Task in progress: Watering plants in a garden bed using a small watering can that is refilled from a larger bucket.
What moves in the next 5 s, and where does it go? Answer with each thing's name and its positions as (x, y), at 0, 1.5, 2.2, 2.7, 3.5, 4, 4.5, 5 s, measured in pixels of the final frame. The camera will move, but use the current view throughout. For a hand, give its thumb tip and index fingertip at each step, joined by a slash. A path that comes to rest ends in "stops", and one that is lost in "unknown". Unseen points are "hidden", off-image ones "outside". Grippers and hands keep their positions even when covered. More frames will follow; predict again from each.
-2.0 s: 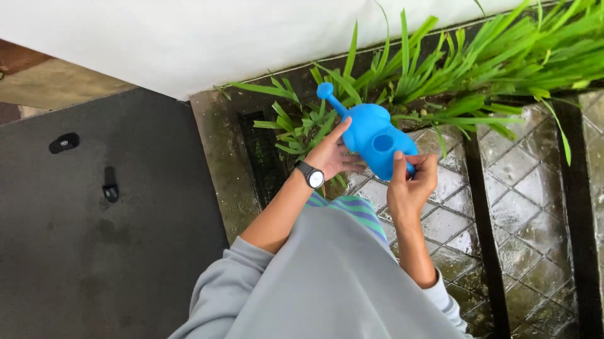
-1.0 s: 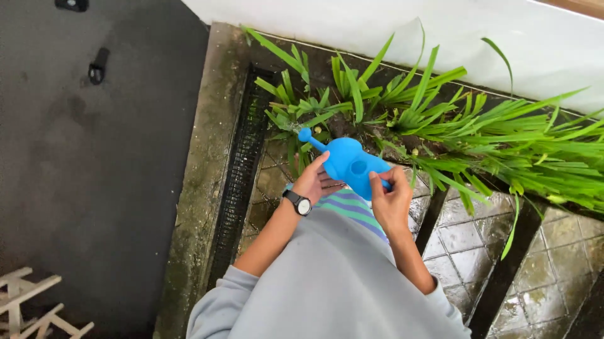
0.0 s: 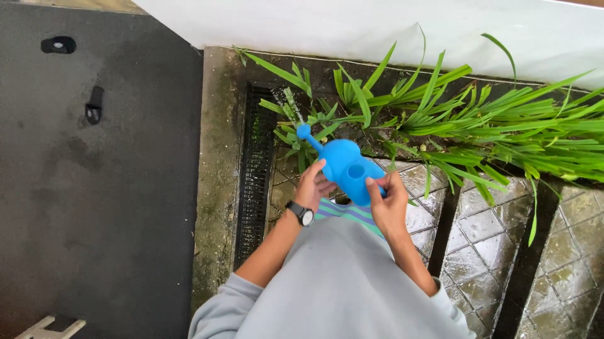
small blue watering can: (350, 169) (470, 217) (477, 228) (512, 286) (596, 244) outside (563, 261) (530, 279)
left hand: (327, 158)/(328, 161) (463, 205)/(437, 196) (478, 210)/(447, 201) (511, 270)/(480, 251) (598, 228)/(567, 208) outside/(588, 185) (562, 244)/(541, 226) (524, 265)/(503, 242)
right hand: (373, 179)/(379, 186) (489, 232)/(493, 239) (491, 248)/(489, 257) (525, 309)/(522, 316) outside/(601, 274) outside (570, 282)/(566, 288) (544, 300)/(541, 307)

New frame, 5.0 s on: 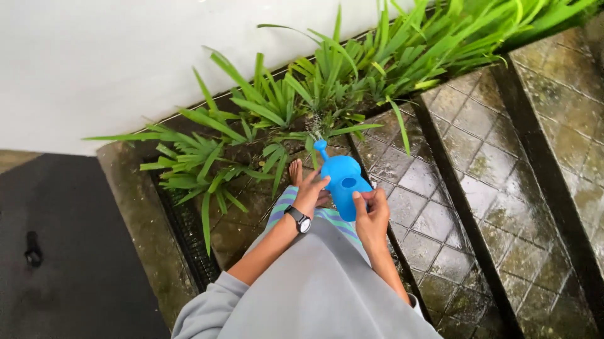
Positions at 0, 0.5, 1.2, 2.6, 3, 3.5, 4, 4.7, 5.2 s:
small blue watering can: (345, 183) (340, 133) (304, 165) (226, 213) (190, 226) (184, 203) (249, 182) (311, 164) (309, 215)
left hand: (331, 174)/(323, 166) (330, 128)/(324, 117) (297, 164)/(289, 151) (221, 219)/(217, 209) (186, 231)/(186, 224) (182, 209)/(177, 200) (244, 189)/(236, 185) (303, 167)/(290, 160) (302, 217)/(292, 207)
right hand: (358, 193)/(360, 200) (348, 145)/(349, 153) (315, 178)/(316, 182) (235, 220)/(237, 224) (194, 226)/(196, 230) (186, 208)/(190, 212) (258, 183)/(261, 188) (321, 167)/(324, 171) (320, 221)/(320, 226)

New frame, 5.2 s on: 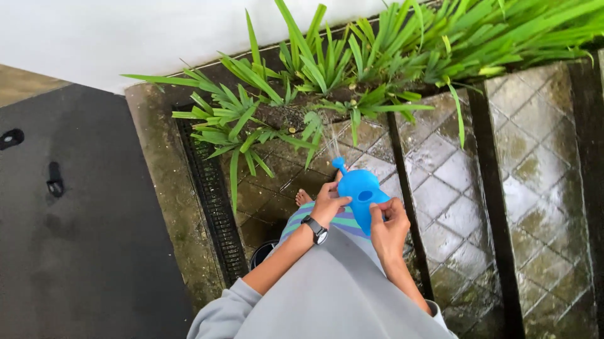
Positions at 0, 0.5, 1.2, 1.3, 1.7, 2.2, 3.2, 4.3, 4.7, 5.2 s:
small blue watering can: (362, 196) (386, 192) (495, 81) (510, 79) (515, 118) (450, 148) (317, 202) (308, 146) (293, 140) (203, 103)
left hand: (351, 195)/(338, 183) (377, 189)/(367, 172) (486, 76)/(460, 65) (504, 76)/(476, 63) (510, 108)/(482, 100) (444, 143)/(421, 132) (311, 207)/(298, 198) (294, 151)/(279, 150) (272, 147)/(273, 158) (183, 105)/(197, 117)
right hand: (378, 204)/(378, 210) (399, 204)/(399, 209) (515, 91)/(512, 98) (530, 88)/(528, 95) (532, 124)/(529, 130) (464, 155)/(466, 164) (330, 212)/(332, 213) (327, 147)/(331, 148) (310, 135)/(314, 135) (216, 104)/(219, 105)

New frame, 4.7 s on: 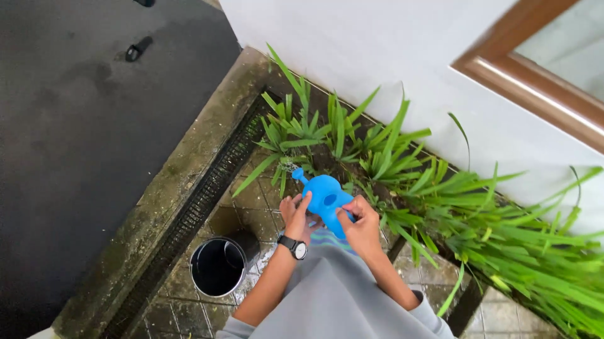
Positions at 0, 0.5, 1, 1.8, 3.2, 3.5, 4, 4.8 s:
small blue watering can: (327, 200) (298, 121) (315, 145) (389, 215) (467, 261) (514, 279) outside (443, 315)
left hand: (310, 191)/(301, 195) (286, 112)/(283, 122) (307, 138)/(304, 145) (381, 205)/(370, 197) (462, 248)/(458, 232) (507, 266)/(502, 247) (557, 326)/(547, 306) (429, 303)/(425, 275)
right hand: (342, 208)/(346, 212) (306, 131)/(308, 134) (321, 149)/(321, 153) (401, 225)/(401, 231) (470, 275)/(467, 279) (518, 295)/(515, 299) outside (454, 337)/outside

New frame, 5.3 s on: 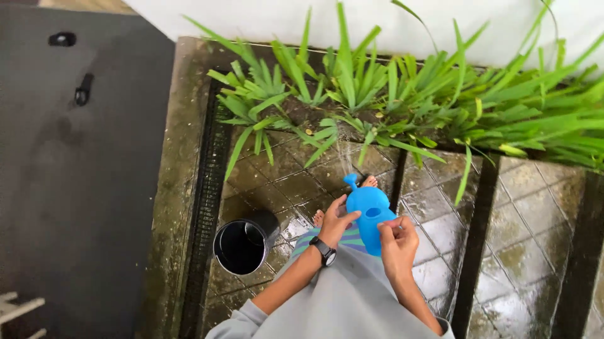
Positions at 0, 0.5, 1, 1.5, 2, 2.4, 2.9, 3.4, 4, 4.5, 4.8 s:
small blue watering can: (370, 214) (314, 181) (266, 113) (236, 75) (237, 114) (271, 103) (382, 120) (410, 119) (506, 104) (599, 122) (564, 154)
left hand: (360, 209)/(346, 194) (307, 184)/(294, 176) (260, 119)/(253, 123) (225, 75)/(229, 75) (235, 124)/(235, 125) (261, 107)/(261, 103) (363, 118)/(359, 112) (393, 111)/(391, 100) (494, 96)/(485, 89) (585, 114)/(575, 105) (552, 145)/(541, 138)
right hand: (382, 224)/(389, 232) (326, 189)/(328, 190) (276, 113)/(277, 115) (231, 78)/(232, 84) (234, 106)/(233, 108) (275, 104)/(275, 107) (391, 124)/(393, 126) (424, 123)/(423, 126) (524, 107)/(520, 113) outside (586, 157)/(581, 159)

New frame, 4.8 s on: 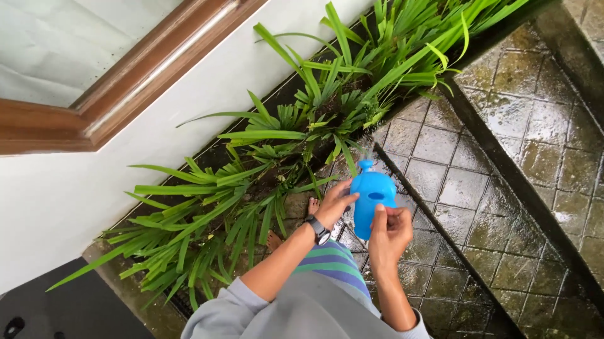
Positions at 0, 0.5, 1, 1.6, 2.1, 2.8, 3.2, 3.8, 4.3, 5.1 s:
small blue watering can: (373, 199) (331, 217) (288, 285) (260, 338) (218, 316) (209, 263) (148, 311) outside outside (166, 311)
left hand: (362, 191)/(357, 176) (319, 219)/(311, 200) (278, 288)/(274, 267) outside/(247, 319) (209, 330)/(209, 303) (203, 275)/(209, 258) (151, 324)/(158, 305) outside/(136, 332) outside (163, 311)/(168, 294)
right hand: (381, 206)/(380, 211) (339, 231)/(340, 236) (297, 296)/(297, 302) outside (226, 321)/(229, 324) (211, 271)/(213, 274) (151, 322)/(153, 322) outside outside (155, 314)/(159, 318)

